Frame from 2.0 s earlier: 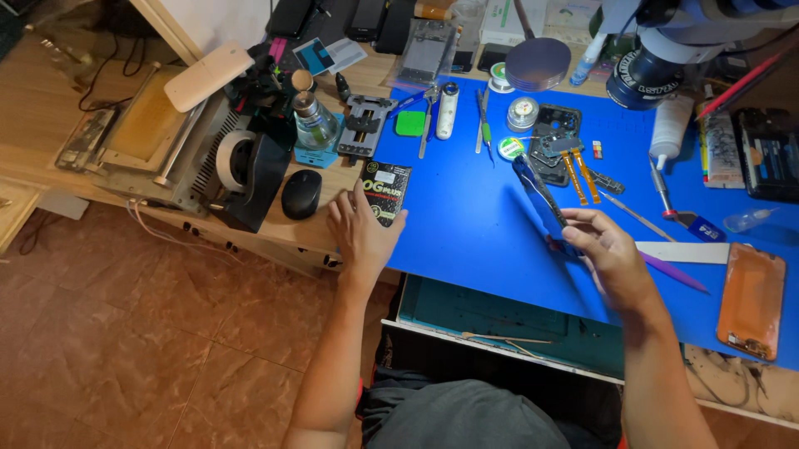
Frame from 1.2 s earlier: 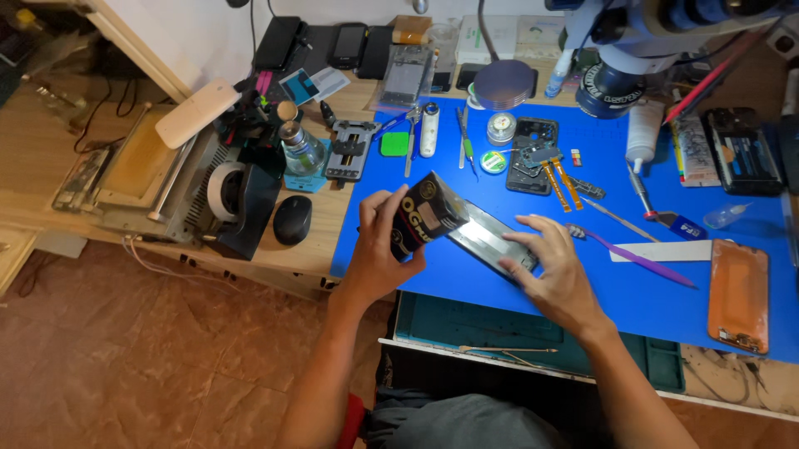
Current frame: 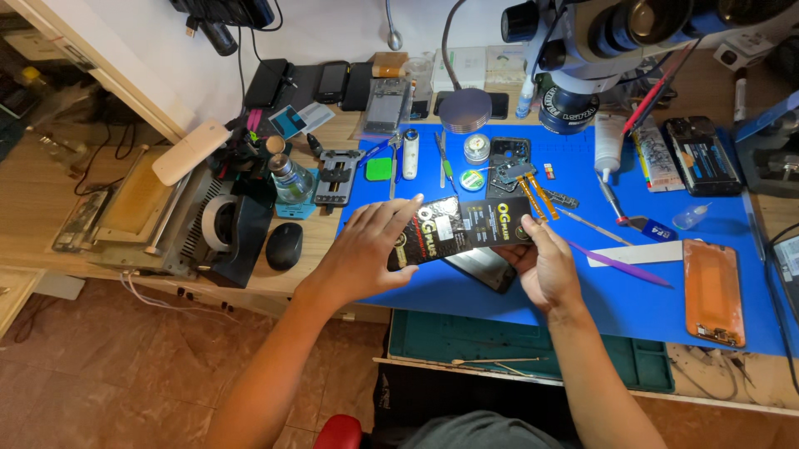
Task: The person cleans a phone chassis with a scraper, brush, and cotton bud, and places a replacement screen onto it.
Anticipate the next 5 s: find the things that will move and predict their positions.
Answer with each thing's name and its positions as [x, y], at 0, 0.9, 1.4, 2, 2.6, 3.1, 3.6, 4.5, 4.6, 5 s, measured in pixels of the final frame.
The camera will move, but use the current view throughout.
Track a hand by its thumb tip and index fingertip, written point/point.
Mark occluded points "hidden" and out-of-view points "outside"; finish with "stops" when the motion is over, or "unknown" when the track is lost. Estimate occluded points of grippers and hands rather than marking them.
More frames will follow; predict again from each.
grey phone chassis: [482, 266] [482, 266] [482, 266] [482, 266] [476, 252] [466, 245] [466, 245] [486, 249] [493, 247] [512, 244]
black OG Plus screen box: [424, 233] [358, 144] [360, 82] stops
yellow-backed replacement screen: [491, 224] [540, 227] [516, 231] [524, 229] [555, 239] [546, 242] [541, 242] [557, 266] [559, 267] [566, 266]
left hand: [413, 270]/[425, 199] [357, 150]/[356, 144] [457, 197]/[462, 187] [501, 253]/[505, 248] [462, 257]/[463, 217] [533, 293]/[539, 268] [529, 293]/[530, 281] [462, 265]/[465, 190] [480, 263]/[479, 183] [510, 268]/[514, 202]
right hand: [529, 216]/[521, 222] [597, 230]/[589, 239] [572, 220]/[564, 227] [526, 244]/[530, 213] [596, 231]/[551, 212] [581, 234]/[541, 214] [578, 235]/[535, 216] [586, 248]/[554, 245] [587, 248]/[556, 244] [595, 248]/[558, 243]

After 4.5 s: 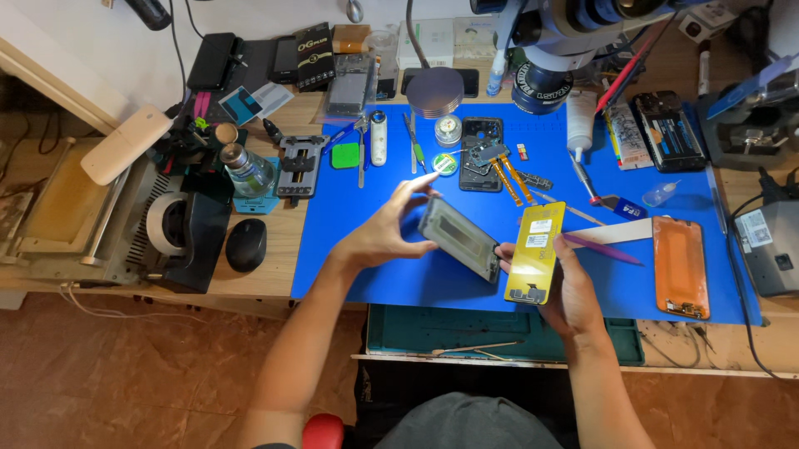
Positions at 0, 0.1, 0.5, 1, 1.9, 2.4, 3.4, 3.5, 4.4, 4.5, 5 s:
grey phone chassis: [462, 239] [469, 237] [489, 232] [452, 233] [462, 237] [465, 238] [441, 224] [442, 223] [442, 224] [435, 222] [432, 220]
yellow-backed replacement screen: [534, 252] [536, 253] [543, 252] [519, 243] [484, 236] [490, 236] [520, 228] [519, 226] [499, 225] [517, 222] [507, 225]
left hand: [438, 257]/[437, 177] [456, 255]/[452, 169] [487, 258]/[489, 188] [448, 235]/[459, 207] [461, 236]/[466, 214] [467, 238]/[470, 213] [409, 216]/[455, 206] [412, 216]/[455, 207] [417, 217]/[456, 205] [403, 215]/[452, 204] [401, 208]/[443, 200]
right hand: [563, 234]/[530, 230] [564, 234]/[532, 228] [572, 234]/[534, 227] [512, 255]/[520, 218] [467, 250]/[487, 211] [480, 248]/[495, 210] [552, 230]/[515, 204] [552, 228]/[514, 202] [497, 235]/[505, 209] [524, 229]/[523, 207] [539, 210]/[498, 209]

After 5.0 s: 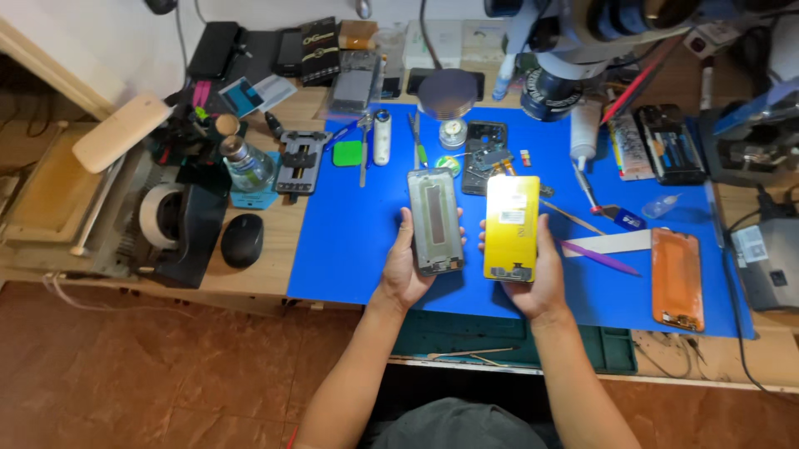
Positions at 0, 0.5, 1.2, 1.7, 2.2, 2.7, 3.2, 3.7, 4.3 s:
grey phone chassis: [436, 221] [435, 224] [437, 224] [436, 225] [435, 227] [434, 228] [432, 227] [441, 236] [438, 234]
yellow-backed replacement screen: [511, 228] [511, 230] [510, 228] [510, 229] [510, 230] [511, 230] [508, 225] [488, 214] [444, 233]
left hand: [404, 207]/[447, 201] [405, 209]/[447, 204] [405, 210]/[447, 203] [405, 211]/[446, 203] [404, 211]/[445, 204] [403, 214]/[444, 206] [400, 212]/[441, 205] [422, 229]/[445, 213] [433, 237]/[441, 215]
right hand: [544, 214]/[501, 212] [549, 217]/[508, 213] [546, 215]/[506, 211] [545, 214]/[506, 211] [545, 219]/[505, 213] [550, 218]/[507, 213] [504, 274]/[508, 213] [499, 223]/[493, 198] [438, 260]/[441, 224]

